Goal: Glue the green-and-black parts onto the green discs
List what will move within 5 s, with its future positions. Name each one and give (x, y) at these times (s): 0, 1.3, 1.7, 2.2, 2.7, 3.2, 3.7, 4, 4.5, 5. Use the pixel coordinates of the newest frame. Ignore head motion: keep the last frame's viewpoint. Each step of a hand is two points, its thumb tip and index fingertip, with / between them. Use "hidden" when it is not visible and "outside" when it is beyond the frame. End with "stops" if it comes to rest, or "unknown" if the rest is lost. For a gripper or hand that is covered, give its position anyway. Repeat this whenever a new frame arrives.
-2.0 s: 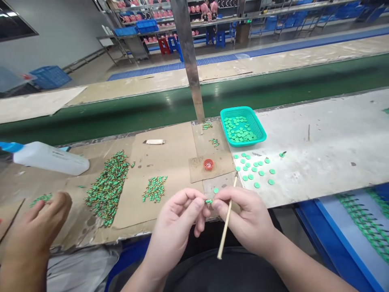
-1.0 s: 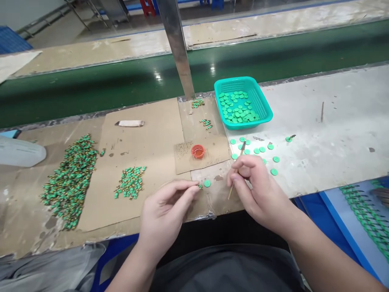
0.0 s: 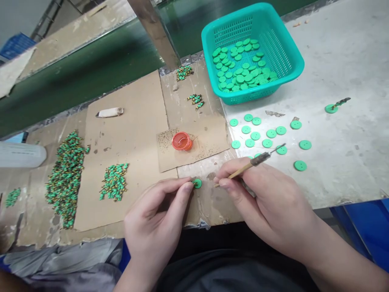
wooden glue applicator stick: (248, 165) (238, 166) (235, 160) (228, 146) (227, 163) (220, 161) (193, 161) (214, 147) (204, 148) (201, 143)
small green-and-black figure: (193, 183) (195, 182) (198, 183) (200, 184) (199, 188) (198, 186) (198, 185) (197, 184) hidden hidden
left hand: (189, 184)/(189, 184) (191, 187)/(195, 186) (194, 187)/(198, 186) (195, 184)/(200, 184) (196, 184)/(199, 186) (194, 185)/(199, 186) (193, 187)/(198, 189) (193, 187)/(198, 186) stops
right hand: (224, 181)/(223, 190) (221, 186)/(216, 186) (220, 184)/(214, 186) (202, 179)/(209, 185) (197, 185)/(203, 191) (195, 185)/(193, 188) (192, 182)/(191, 195) (197, 171)/(213, 182) (193, 177)/(199, 185) (191, 170)/(206, 179)

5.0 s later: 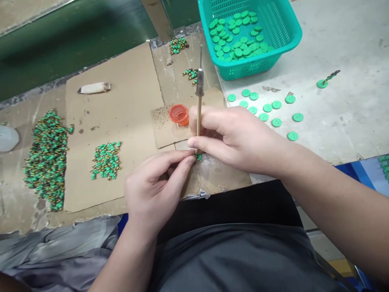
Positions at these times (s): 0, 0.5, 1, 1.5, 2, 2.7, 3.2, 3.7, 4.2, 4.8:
wooden glue applicator stick: (199, 109) (190, 116) (194, 114) (181, 114) (233, 152) (228, 157) (228, 159) (230, 153) (212, 157) (206, 158)
green disc: (198, 157) (198, 157) (199, 156) (199, 157) (156, 205) hidden hidden (192, 169) (188, 173) hidden
left hand: (190, 159)/(194, 156) (189, 158)/(193, 158) (189, 159)/(194, 158) (191, 158)/(194, 160) (147, 178)/(161, 180) unknown
right hand: (189, 138)/(204, 146) (186, 143)/(199, 150) (186, 144)/(196, 149) (186, 142)/(196, 149) (204, 165)/(216, 176) (198, 168)/(211, 180) (199, 169)/(212, 180) (205, 165)/(210, 176) (191, 167)/(198, 177) (186, 166)/(198, 180)

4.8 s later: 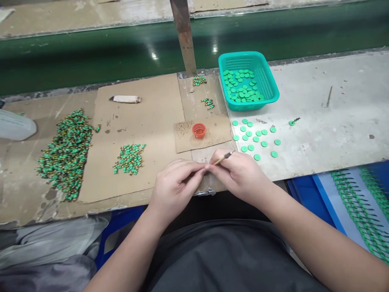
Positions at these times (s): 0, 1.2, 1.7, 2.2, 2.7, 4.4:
wooden glue applicator stick: (220, 161) (324, 201) (324, 197) (330, 199) (300, 191) (244, 147)
small green-and-black figure: hidden (296, 114) (288, 121) (301, 113) (293, 122) (293, 122)
green disc: (244, 148) (244, 148) (244, 148) (244, 148) (244, 148) (204, 161)
left hand: (203, 169)/(209, 170) (310, 112)/(300, 110) (303, 119)/(294, 120) (319, 107)/(308, 109) (189, 160)/(193, 164) (199, 170)/(204, 166)
right hand: (207, 165)/(213, 176) (311, 200)/(304, 210) (312, 198)/(309, 208) (318, 197)/(310, 207) (291, 195)/(281, 174) (224, 129)/(217, 129)

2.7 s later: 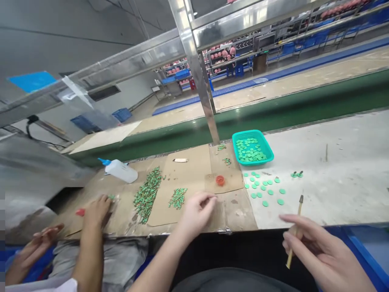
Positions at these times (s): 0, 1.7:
wooden glue applicator stick: (295, 231) (244, 192)
green disc: (253, 195) (225, 202)
left hand: (213, 198)/(216, 202) (220, 208)/(224, 205)
right hand: (286, 233)/(279, 215) (233, 180)/(230, 179)

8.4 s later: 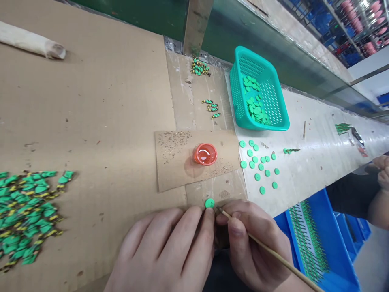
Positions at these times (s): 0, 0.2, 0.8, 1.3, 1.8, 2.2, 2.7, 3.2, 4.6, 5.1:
wooden glue applicator stick: (270, 251) (298, 248) (240, 237) (227, 226) (231, 227) (245, 236) hidden outside (269, 211) (291, 201)
small green-and-black figure: hidden hidden hidden hidden hidden hidden hidden hidden (214, 229) (219, 207)
right hand: (231, 222)/(227, 223) (246, 222)/(249, 222) (232, 209)/(230, 214) (222, 218)/(219, 226) (220, 226)/(223, 226) (236, 228)/(239, 233) unknown

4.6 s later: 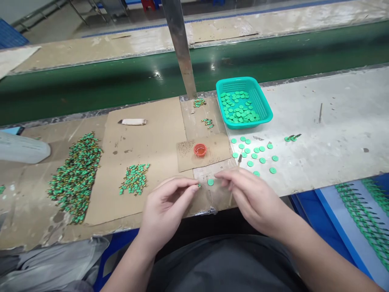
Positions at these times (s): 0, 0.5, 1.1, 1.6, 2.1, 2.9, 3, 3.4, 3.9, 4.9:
wooden glue applicator stick: (235, 178) (249, 170) (255, 168) (247, 174) (230, 165) (230, 171) (230, 171) (224, 172) (209, 172) (227, 167)
small green-and-black figure: (198, 186) (209, 181) (210, 181) (211, 181) (212, 180) (211, 183) (211, 182) hidden hidden (213, 183)
left hand: (194, 186)/(198, 186) (206, 180)/(208, 180) (208, 180)/(209, 180) (208, 183)/(211, 183) (209, 183)/(212, 183) (208, 183)/(212, 183) (208, 183)/(212, 183) (208, 183)/(211, 185) (205, 183)/(210, 186) (208, 186)/(215, 183)
right hand: (230, 185)/(214, 179) (237, 174)/(235, 173) (239, 175)/(239, 174) (237, 181)/(229, 183) (223, 177)/(216, 181) (218, 179)/(218, 183) (218, 179)/(218, 183) (215, 179)/(218, 187) (212, 179)/(213, 189) (216, 178)/(217, 182)

